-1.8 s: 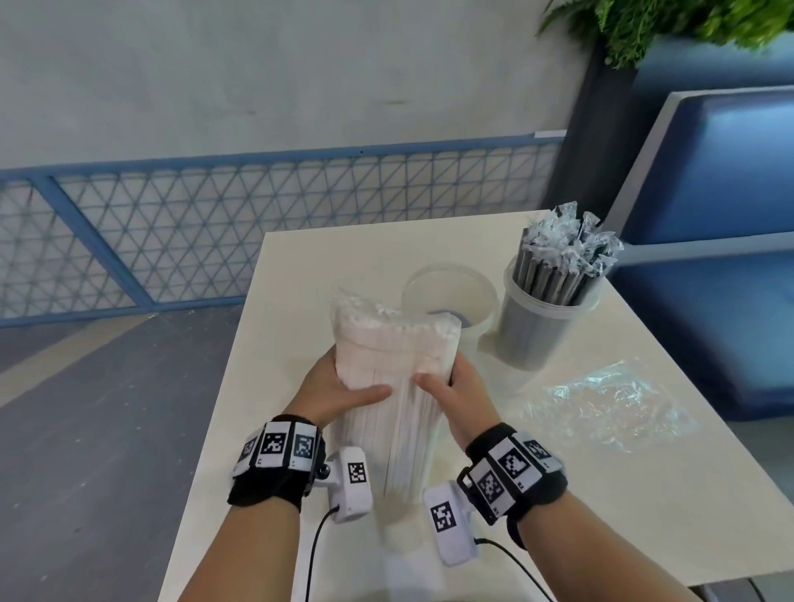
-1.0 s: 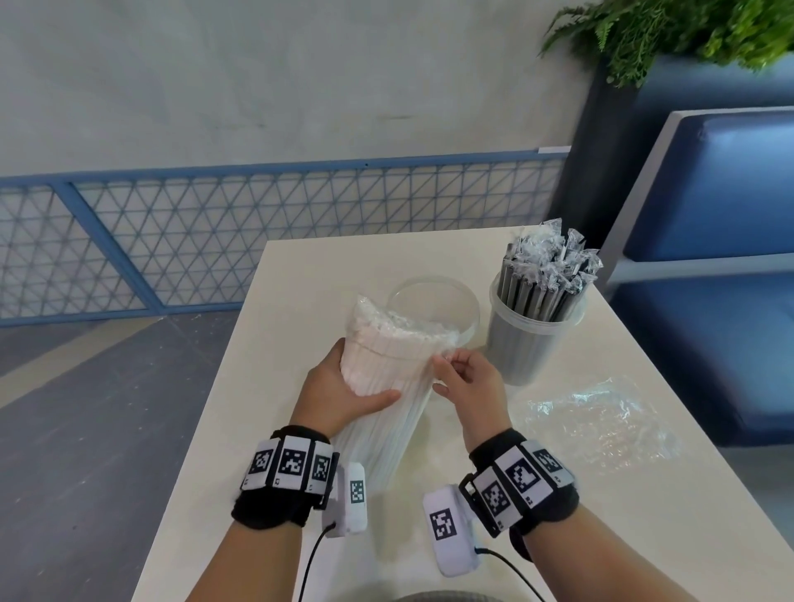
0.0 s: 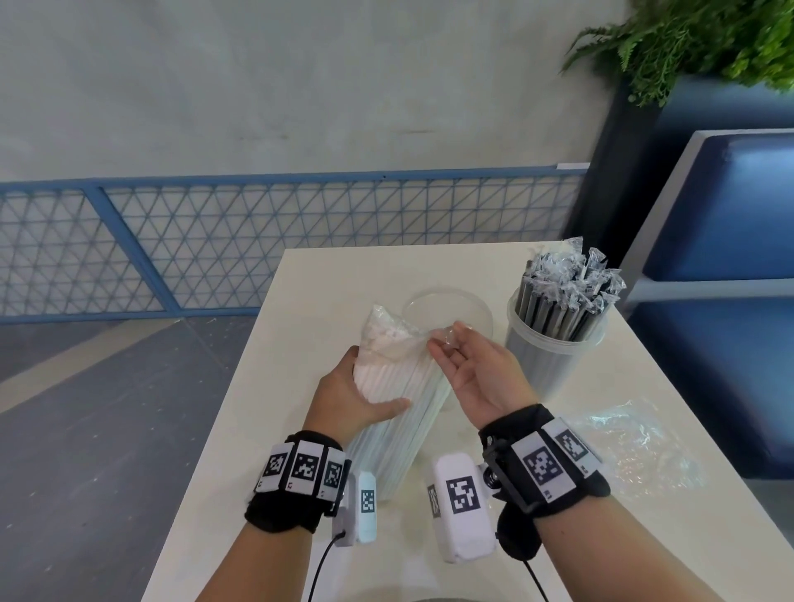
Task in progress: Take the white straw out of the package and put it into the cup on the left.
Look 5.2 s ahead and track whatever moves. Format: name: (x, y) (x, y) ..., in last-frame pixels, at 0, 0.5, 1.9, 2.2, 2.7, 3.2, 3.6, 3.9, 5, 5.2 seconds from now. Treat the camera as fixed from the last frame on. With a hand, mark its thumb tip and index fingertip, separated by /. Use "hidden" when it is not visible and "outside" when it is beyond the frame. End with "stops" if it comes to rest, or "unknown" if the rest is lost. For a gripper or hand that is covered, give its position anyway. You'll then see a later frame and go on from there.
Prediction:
clear plastic straw package: (397, 397) (400, 388) (390, 372) (386, 370) (384, 375) (383, 373) (377, 377) (377, 384) stops
bunch of white wrapped straws: hidden hidden hidden (401, 300) (391, 326) (400, 314) (400, 284) (401, 295) (435, 255) (440, 248)
left hand: (410, 402)/(379, 358) (409, 405)/(379, 353) (393, 395)/(370, 354) (389, 394)/(364, 358) (393, 408)/(373, 353) (393, 386)/(373, 356) (385, 379)/(366, 356) (392, 372)/(364, 337) (390, 369)/(373, 349) (390, 374)/(373, 354)
right hand: (457, 322)/(451, 324) (423, 325)/(407, 324) (373, 348)/(379, 318) (390, 302)/(392, 279) (364, 366)/(373, 333) (374, 303)/(389, 302) (373, 294)/(397, 268) (371, 308)/(384, 292) (377, 290)/(389, 280) (379, 278)/(396, 277)

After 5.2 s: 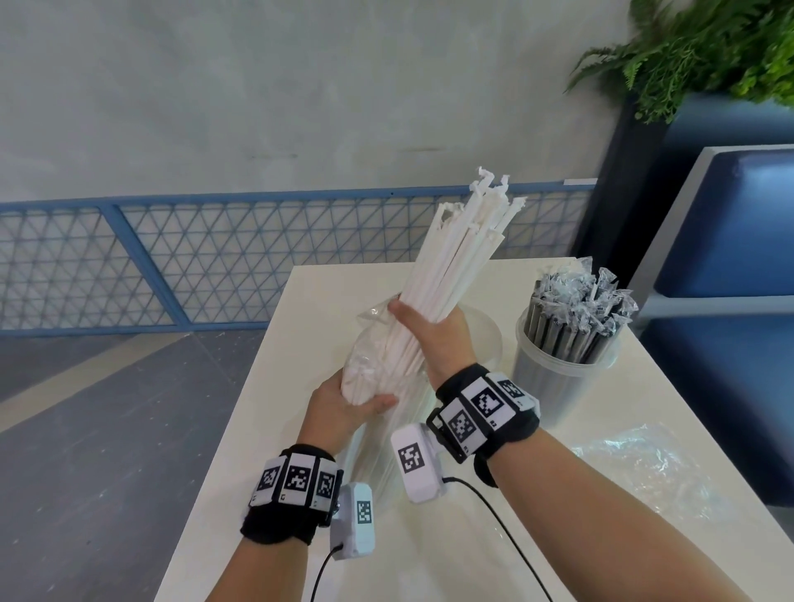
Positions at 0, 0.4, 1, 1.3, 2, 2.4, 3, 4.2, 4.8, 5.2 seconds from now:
clear plastic straw package: (382, 407) (376, 402) (375, 401) (371, 401) (360, 383) (380, 369) (373, 376) (364, 392) stops
bunch of white wrapped straws: (447, 271) (462, 247) (452, 255) (454, 256) (536, 232) (485, 241) (461, 342) stops
left hand: (397, 397)/(379, 377) (383, 389)/(368, 376) (379, 385)/(366, 377) (375, 383)/(362, 376) (355, 370)/(339, 368) (376, 368)/(358, 360) (370, 380)/(353, 365) (382, 393)/(346, 354) (375, 396)/(342, 354) (373, 394)/(340, 348)
right hand: (386, 301)/(403, 298) (411, 265)/(411, 273) (397, 283)/(402, 285) (400, 277)/(405, 280) (482, 242)/(480, 249) (447, 270)/(461, 262) (392, 311)/(397, 294) (374, 379)/(387, 336) (388, 368)/(384, 352) (407, 363)/(397, 359)

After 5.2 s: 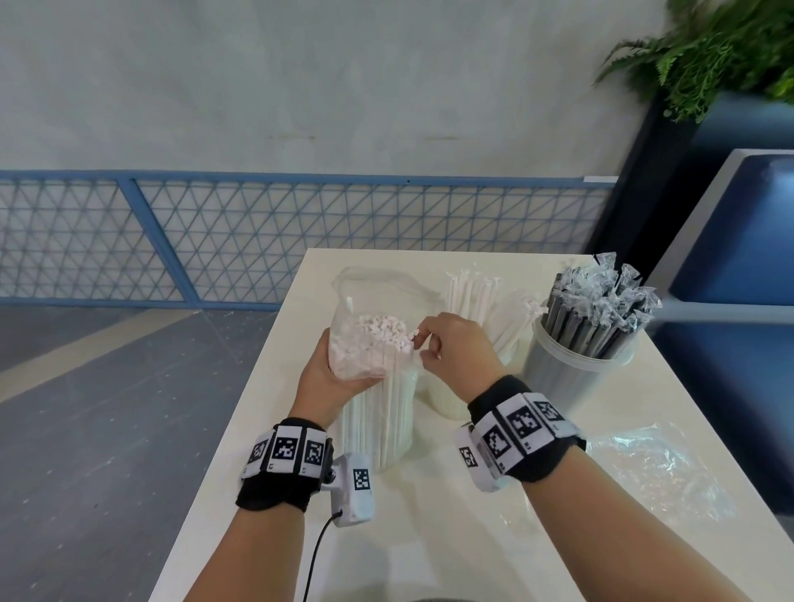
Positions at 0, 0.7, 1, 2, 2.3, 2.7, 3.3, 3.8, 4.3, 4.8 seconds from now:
clear plastic straw package: (378, 370) (379, 384) (383, 374) (380, 358) (374, 352) (376, 348) (384, 352) (383, 350) (378, 349) (386, 347)
bunch of white wrapped straws: hidden (397, 354) (411, 350) (485, 260) (500, 266) (555, 235) (468, 327) (472, 319) (472, 319) (480, 303)
left hand: (391, 375)/(359, 328) (397, 383)/(366, 333) (396, 378)/(366, 333) (386, 370)/(361, 332) (383, 360)/(356, 327) (380, 357)/(353, 326) (389, 362)/(361, 327) stops
right hand: (425, 347)/(415, 342) (381, 363)/(401, 337) (390, 339)/(406, 332) (458, 252)/(458, 257) (477, 251)/(479, 258) (517, 223)/(540, 228) (480, 288)/(466, 286) (451, 310)/(500, 256) (440, 321)/(531, 266) (462, 286)/(497, 258)

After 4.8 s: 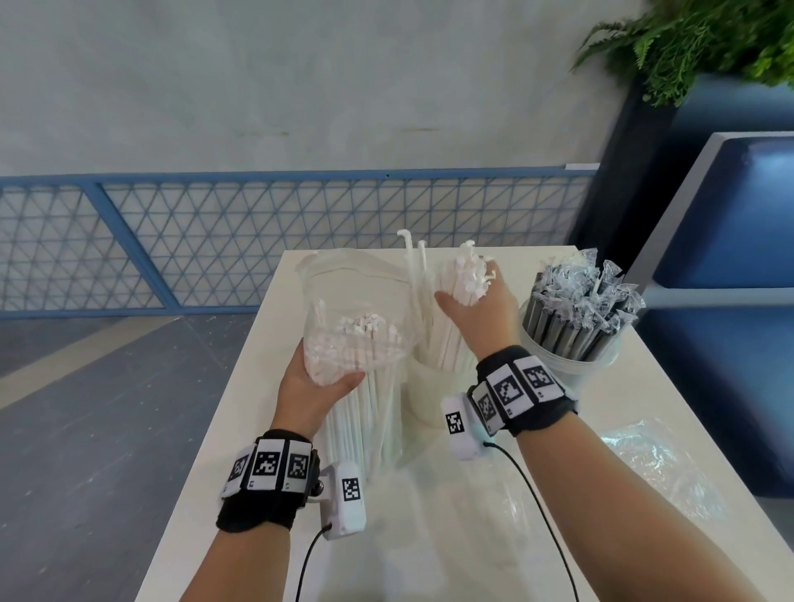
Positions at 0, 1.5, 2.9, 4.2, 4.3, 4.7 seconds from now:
clear plastic straw package: (360, 360) (346, 384) (348, 357) (368, 360) stops
bunch of white wrapped straws: hidden (381, 372) (495, 278) (447, 315) stops
left hand: (363, 374)/(334, 336) (364, 399)/(336, 347) (350, 368)/(327, 340) (363, 374)/(344, 346) stops
right hand: (437, 293)/(473, 260) (349, 365)/(359, 348) (520, 225)/(511, 232) (424, 292)/(452, 274) (429, 300)/(470, 273) (421, 322)/(494, 265)

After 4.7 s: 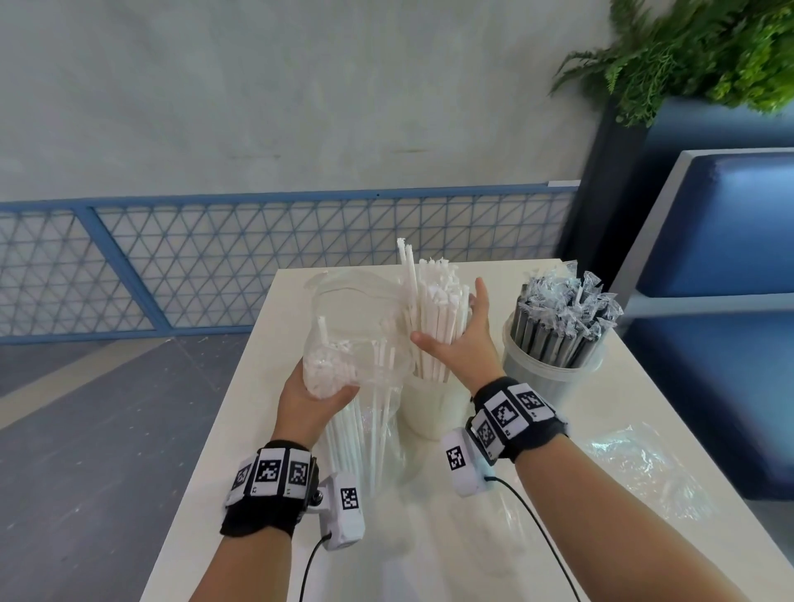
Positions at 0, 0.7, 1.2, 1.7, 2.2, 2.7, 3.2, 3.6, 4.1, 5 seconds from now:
clear plastic straw package: (359, 372) (359, 377) (357, 375) (347, 385) (341, 413) (343, 431) (346, 432) (358, 436) (357, 438) (357, 400)
bunch of white wrapped straws: hidden hidden hidden hidden hidden (346, 415) (352, 415) (364, 425) (372, 431) (425, 333)
left hand: (356, 384)/(336, 358) (359, 385)/(338, 356) (357, 391)/(335, 361) (350, 399)/(329, 367) (346, 430)/(325, 373) (360, 458)/(359, 406) (367, 461)/(367, 410) (384, 451)/(375, 415) (363, 430)/(360, 416) (359, 402)/(357, 392)
right hand: (413, 333)/(481, 278) (426, 325)/(447, 309) (421, 307)/(469, 267) (376, 368)/(370, 347) (356, 403)/(352, 373) (318, 420)/(342, 373) (321, 415)/(334, 389) (338, 399)/(349, 387) (346, 411)/(360, 386) (398, 330)/(401, 325)

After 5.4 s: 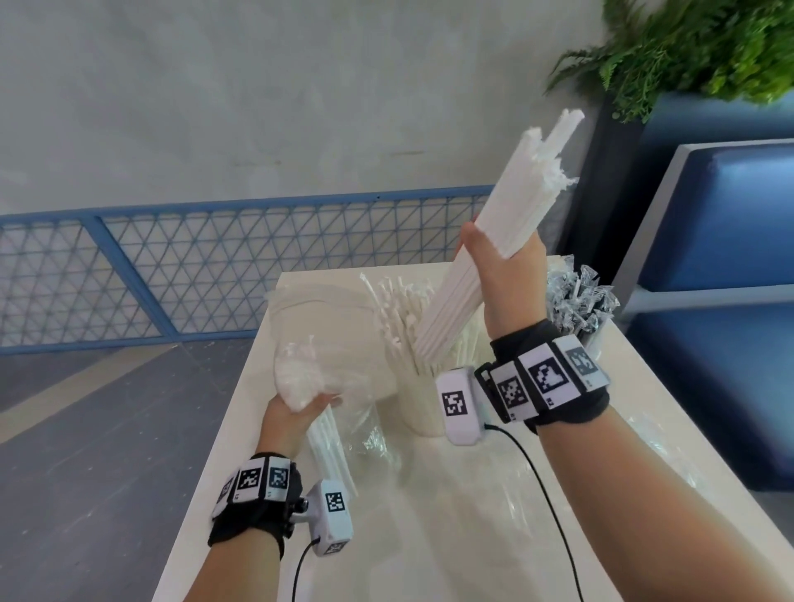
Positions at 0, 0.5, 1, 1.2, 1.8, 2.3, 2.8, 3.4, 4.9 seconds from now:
clear plastic straw package: (328, 382) (344, 372) (351, 372) (348, 374) (354, 413) (366, 401) (356, 406) (369, 424) (338, 378)
bunch of white wrapped straws: (496, 238) (445, 303) (436, 343) hidden hidden hidden hidden hidden hidden
bunch of white wrapped straws: hidden hidden hidden hidden (361, 396) (384, 351) (373, 336) (389, 349) (431, 332)
left hand: (331, 390)/(334, 391) (340, 385)/(343, 382) (362, 388)/(354, 383) (360, 387)/(355, 385) (382, 431)/(382, 411) (384, 429)/(381, 410) (387, 413)/(386, 387) (392, 434)/(395, 417) (345, 393)/(347, 389)
right hand: (461, 224)/(471, 228) (425, 298)/(441, 279) (426, 294)/(413, 297) (395, 297)/(387, 291) (335, 398)/(347, 377) (387, 299)/(379, 329) (353, 374)/(354, 370) (365, 353)/(366, 374) (433, 270)/(419, 268)

